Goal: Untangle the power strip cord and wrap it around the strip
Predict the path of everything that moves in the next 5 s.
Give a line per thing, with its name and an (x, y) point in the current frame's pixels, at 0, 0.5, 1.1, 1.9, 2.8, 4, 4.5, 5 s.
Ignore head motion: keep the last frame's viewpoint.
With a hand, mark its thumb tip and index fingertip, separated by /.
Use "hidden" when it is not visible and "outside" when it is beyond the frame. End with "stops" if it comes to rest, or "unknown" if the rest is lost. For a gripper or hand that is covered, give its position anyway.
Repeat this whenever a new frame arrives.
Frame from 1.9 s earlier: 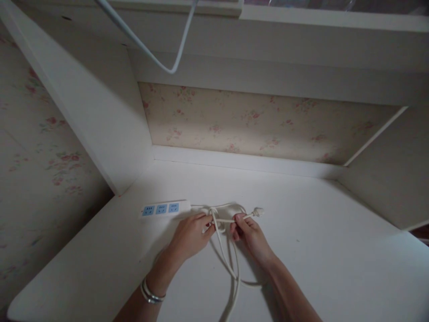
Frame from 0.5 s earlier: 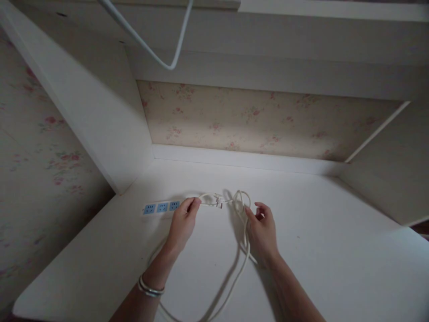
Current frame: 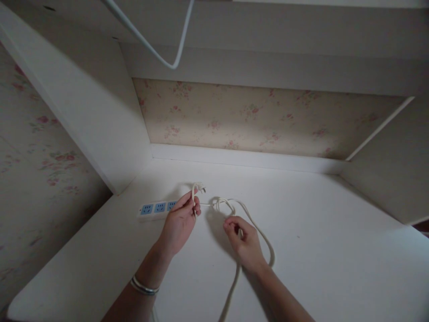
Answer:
white power strip with cord: (164, 207) (165, 207) (164, 207) (168, 207) (167, 206) (167, 207) (172, 206) (173, 206)
left hand: (196, 201)/(198, 191) (208, 216)/(217, 201) (216, 220)/(220, 216) (203, 205)/(195, 201) (192, 198)/(189, 188) (191, 200)/(192, 191) (209, 214)/(211, 209) (216, 219)/(215, 223)
right hand: (227, 223)/(225, 227) (217, 234)/(210, 235) (262, 205)/(257, 211) (285, 206)/(286, 210) (277, 205)/(285, 206) unknown

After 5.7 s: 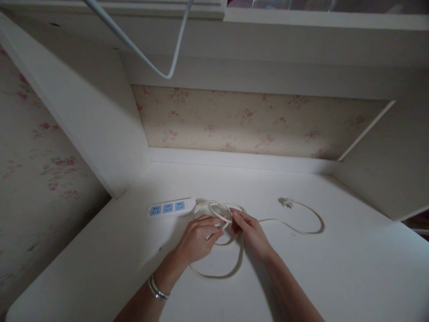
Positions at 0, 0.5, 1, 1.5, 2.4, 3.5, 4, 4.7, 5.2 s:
left hand: (222, 232)/(227, 232) (216, 220)/(216, 228) (214, 217)/(216, 210) (211, 217)/(217, 210) (219, 223)/(223, 216) (203, 215)/(210, 207) (187, 205)/(191, 199) (203, 207)/(203, 200) (212, 212)/(213, 206)
right hand: (233, 213)/(227, 211) (233, 216)/(229, 207) (228, 218)/(229, 219) (231, 216)/(227, 217) (228, 220)/(223, 215) (269, 204)/(272, 200) (287, 205)/(287, 207) (245, 208)/(247, 204) (227, 216)/(226, 225)

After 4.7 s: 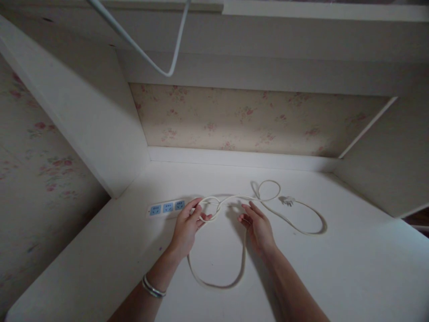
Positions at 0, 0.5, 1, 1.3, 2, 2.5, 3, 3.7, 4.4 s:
left hand: (203, 206)/(203, 200) (212, 211)/(213, 206) (213, 210)/(213, 218) (213, 211)/(212, 217) (212, 210)/(209, 219) (207, 206)/(207, 213) (215, 214)/(217, 221) (213, 211)/(217, 218) (222, 230)/(230, 216)
right hand: (245, 207)/(247, 203) (227, 215)/(226, 224) (227, 219)/(226, 222) (227, 216)/(224, 220) (225, 227)/(222, 210) (227, 221)/(224, 212) (247, 204)/(241, 200) (229, 217)/(226, 218) (228, 215)/(221, 208)

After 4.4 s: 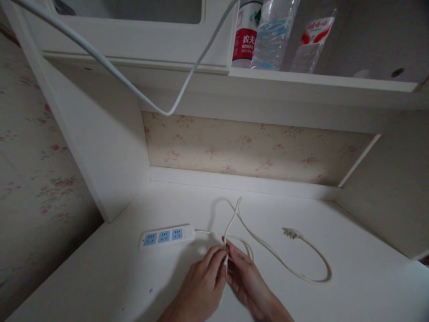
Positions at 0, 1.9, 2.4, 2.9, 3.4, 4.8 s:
left hand: (223, 269)/(232, 251) (212, 255)/(220, 251) (205, 247)/(211, 245) (205, 249)/(211, 243) (177, 231)/(178, 226) (199, 257)/(206, 259)
right hand: (229, 250)/(221, 241) outside (232, 263)/(228, 281) (239, 242)/(238, 233) (262, 237)/(263, 234) (281, 234)/(282, 233)

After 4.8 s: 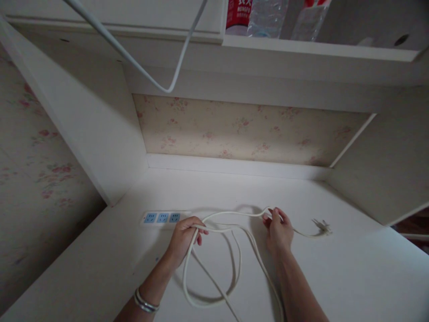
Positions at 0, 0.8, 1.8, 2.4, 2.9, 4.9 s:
white power strip with cord: (167, 218) (163, 221) (160, 224) (163, 222) (157, 223) (127, 212)
left hand: (198, 230)/(205, 231) (203, 228)/(207, 220) (203, 218)/(205, 216) (204, 222)/(207, 218) (182, 210)/(182, 209) unknown
right hand: (273, 209)/(274, 209) (196, 236)/(206, 222) outside (203, 236)/(198, 230) (279, 256)/(271, 258) (293, 267)/(286, 261)

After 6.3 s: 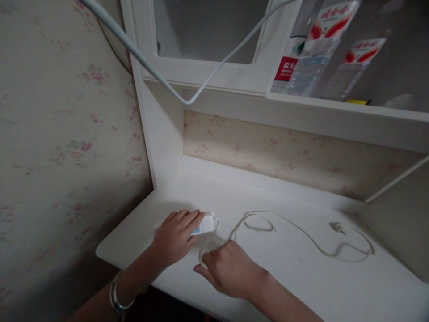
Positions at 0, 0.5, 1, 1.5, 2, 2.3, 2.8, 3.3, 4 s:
white power strip with cord: (191, 228) (205, 265) (198, 238) (210, 290) (203, 259) (204, 235) (217, 267) (233, 307) (217, 246)
left hand: (195, 235)/(206, 216) (213, 272)/(225, 247) (204, 240)/(210, 218) (216, 302)/(230, 281) (212, 270)/(218, 241) (211, 241)/(212, 218) (222, 276)/(230, 254) outside/(249, 296) (218, 254)/(223, 238)
right hand: (199, 271)/(209, 267) (223, 221)/(224, 232) (220, 269)/(225, 269) (233, 244)/(241, 242) (225, 256)/(227, 256) (224, 287)/(229, 287) (231, 258)/(241, 266) (228, 225)/(242, 246) (239, 271)/(241, 276)

